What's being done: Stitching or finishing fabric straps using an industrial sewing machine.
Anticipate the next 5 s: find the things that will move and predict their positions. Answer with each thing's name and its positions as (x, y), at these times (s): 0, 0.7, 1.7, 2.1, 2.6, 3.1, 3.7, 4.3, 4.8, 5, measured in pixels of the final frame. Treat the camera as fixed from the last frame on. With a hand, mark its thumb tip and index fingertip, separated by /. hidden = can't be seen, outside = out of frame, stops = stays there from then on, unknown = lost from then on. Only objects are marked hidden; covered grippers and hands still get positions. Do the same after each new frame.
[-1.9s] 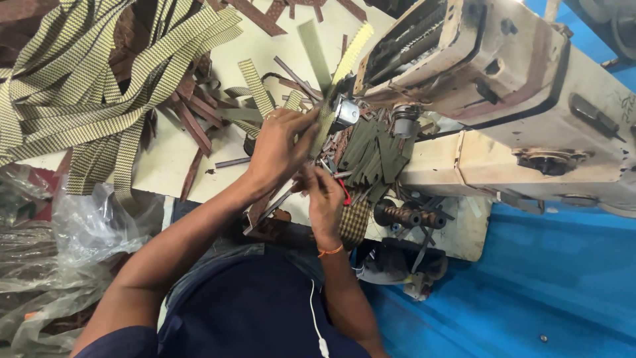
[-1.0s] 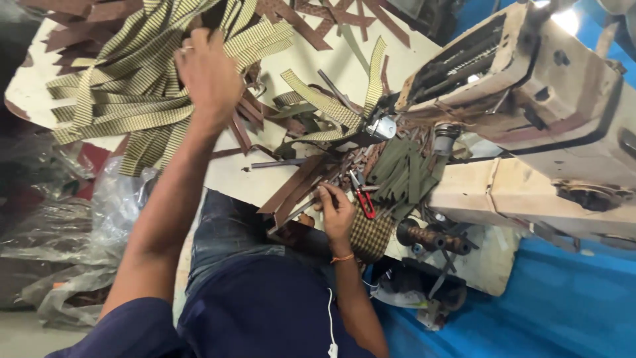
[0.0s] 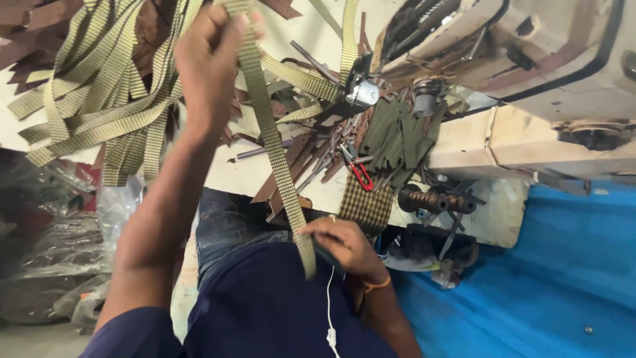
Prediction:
yellow-black woven strap: (270, 139) (331, 177) (329, 157) (328, 154) (327, 129) (334, 135) (332, 134) (336, 119) stops
dark green fabric tab: hidden hidden hidden hidden hidden (356, 164) (346, 148) (352, 151) (348, 139) (345, 137)
left hand: (247, 30)/(252, 43) (332, 174)/(334, 167) (340, 121)/(342, 97) (341, 109)/(336, 96) (336, 100)/(324, 84) (335, 129)/(343, 103) (333, 139)/(342, 116) stops
right hand: (320, 231)/(311, 224) (335, 184)/(329, 189) (327, 169)/(334, 160) (327, 167)/(335, 155) (398, 136)/(413, 127) (366, 164)/(365, 156) (350, 139)/(349, 133) (319, 182)/(329, 178) (351, 142)/(356, 127) (353, 134)/(353, 123)

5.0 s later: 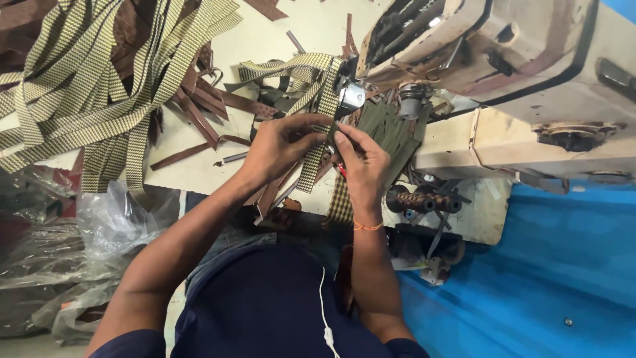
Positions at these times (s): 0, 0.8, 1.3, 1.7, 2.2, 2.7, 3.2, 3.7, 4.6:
yellow-black woven strap: (324, 117) (323, 102) (327, 65) (329, 34) (345, 13) (297, 35) (263, 18) (296, 53) (318, 110)
dark green fabric tab: (333, 137) (345, 133) (357, 99) (357, 99) (337, 72) (316, 42) (292, 10) (319, 28) (288, 71)
left hand: (321, 139)/(326, 121) (327, 124)/(331, 106) (328, 108)/(319, 88) (319, 111)/(323, 88) (336, 76)/(343, 65) (332, 94)/(327, 65) (310, 54)/(307, 42) (314, 46)/(282, 45) (319, 116)/(317, 95)
right hand: (339, 136)/(339, 124) (314, 172)/(318, 164) (322, 143)/(331, 140) (321, 150)/(327, 151) (311, 166)/(315, 168) (309, 165)/(315, 167) (309, 165)/(315, 167) (314, 165)/(317, 162) (309, 170)/(311, 158)

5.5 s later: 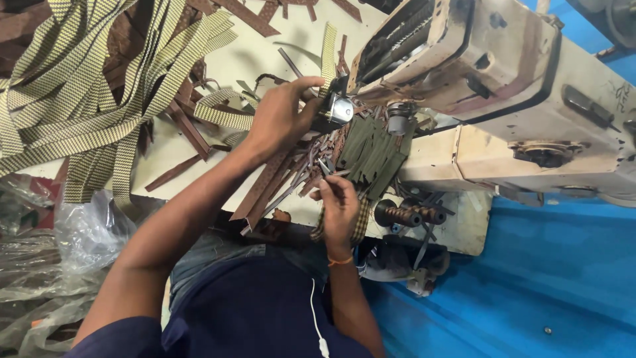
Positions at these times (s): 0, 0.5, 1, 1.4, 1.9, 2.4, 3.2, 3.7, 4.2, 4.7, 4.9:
yellow-black woven strap: (327, 75) (272, 120) stops
yellow-black woven strap: hidden hidden (138, 55) (265, 96) (248, 139) (283, 197) (308, 212) (305, 199) (304, 177) (303, 163) (309, 157)
left hand: (318, 100)/(322, 82) (253, 120)/(249, 107) (165, 72)/(165, 72) (268, 148)/(280, 136) (224, 79)/(244, 81) (284, 158)/(292, 145) (309, 195)/(305, 191) (306, 186)/(303, 181) (311, 139)/(313, 120) (311, 123)/(309, 117) (318, 123)/(311, 110)
right hand: (327, 184)/(328, 178) (383, 162)/(394, 158) (380, 168)/(387, 162) (262, 198)/(269, 170) (292, 208)/(274, 205) (310, 242)/(300, 235) (317, 200)/(318, 194) (305, 208)/(316, 198) (310, 174)/(316, 164) (307, 171)/(315, 161) (312, 170)/(320, 163)

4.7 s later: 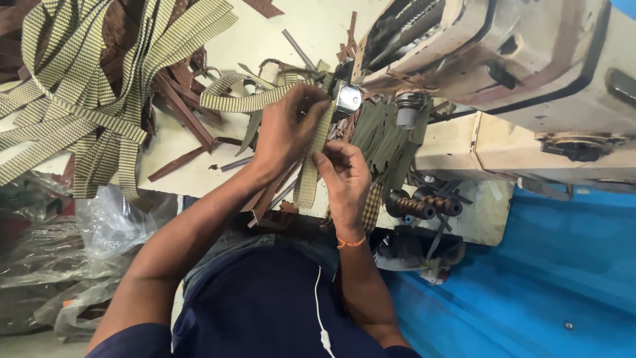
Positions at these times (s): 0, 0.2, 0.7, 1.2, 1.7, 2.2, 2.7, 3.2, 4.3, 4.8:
yellow-black woven strap: (314, 149) (322, 143) (331, 123) (331, 123) (331, 123) (331, 123) (331, 123) (328, 132) stops
dark green fabric tab: hidden hidden (416, 164) (366, 162) (347, 175) (326, 268) (345, 188) (338, 156) (342, 149) (346, 140)
dark green fabric tab: hidden hidden hidden hidden (338, 177) (206, 82) hidden hidden hidden hidden
left hand: (324, 106)/(322, 98) (332, 105)/(324, 90) (311, 85)/(308, 91) (352, 183)/(352, 171) (329, 189)/(329, 177) (217, 93)/(215, 90) (314, 184)/(314, 179) (321, 131)/(320, 119) (323, 143)/(330, 124) (325, 127)/(330, 112)
right hand: (319, 157)/(328, 146) (325, 156)/(334, 148) (407, 163)/(423, 158) (368, 175)/(376, 164) (346, 188)/(351, 173) (360, 236)/(352, 233) (351, 183)/(348, 176) (342, 163)/(342, 152) (329, 181)/(335, 175) (317, 184)/(322, 180)

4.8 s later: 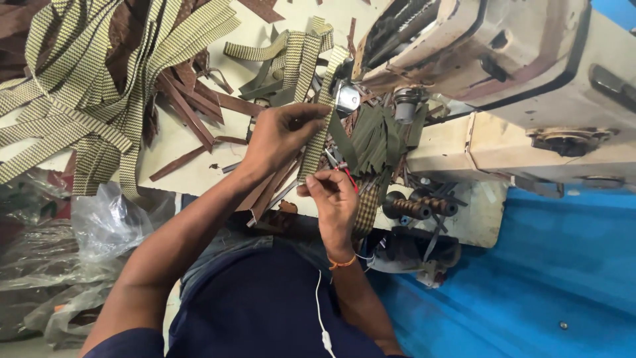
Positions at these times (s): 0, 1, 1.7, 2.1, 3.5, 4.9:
yellow-black woven strap: (319, 129) (342, 33) (316, 25) (293, 46) (319, 119) (331, 46)
dark green fabric tab: (341, 137) (367, 98) hidden hidden (295, 90) hidden
left hand: (320, 124)/(325, 109) (326, 97)/(326, 91) (329, 80)/(338, 58) (329, 88)/(321, 61) (313, 129)/(313, 110) (327, 71)/(324, 52)
right hand: (312, 180)/(317, 176) (306, 171)/(306, 168) (305, 170)/(306, 166) (304, 170)/(304, 167) (301, 169)/(302, 157) (298, 180)/(298, 169)

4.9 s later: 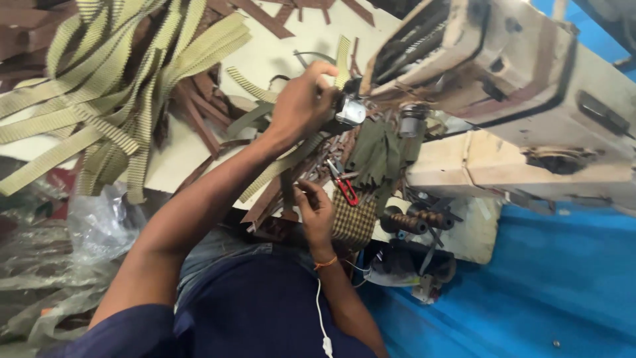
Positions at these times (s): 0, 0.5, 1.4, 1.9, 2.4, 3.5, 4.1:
yellow-black woven strap: (341, 70) (295, 97) stops
yellow-black woven strap: hidden (127, 77) (269, 129) (316, 191) (312, 185) (306, 169) (312, 149)
left hand: (334, 91)/(332, 74) (148, 80)/(136, 76) (242, 45)/(249, 38) (312, 172)/(319, 170) (315, 183)/(316, 168) (324, 132)/(325, 116) (319, 130)/(316, 117)
right hand: (298, 191)/(299, 181) (325, 191)/(326, 182) (301, 224)/(300, 216) (318, 200)/(311, 203) (313, 202)/(304, 205) (313, 164)/(323, 149) (362, 156)/(365, 152)

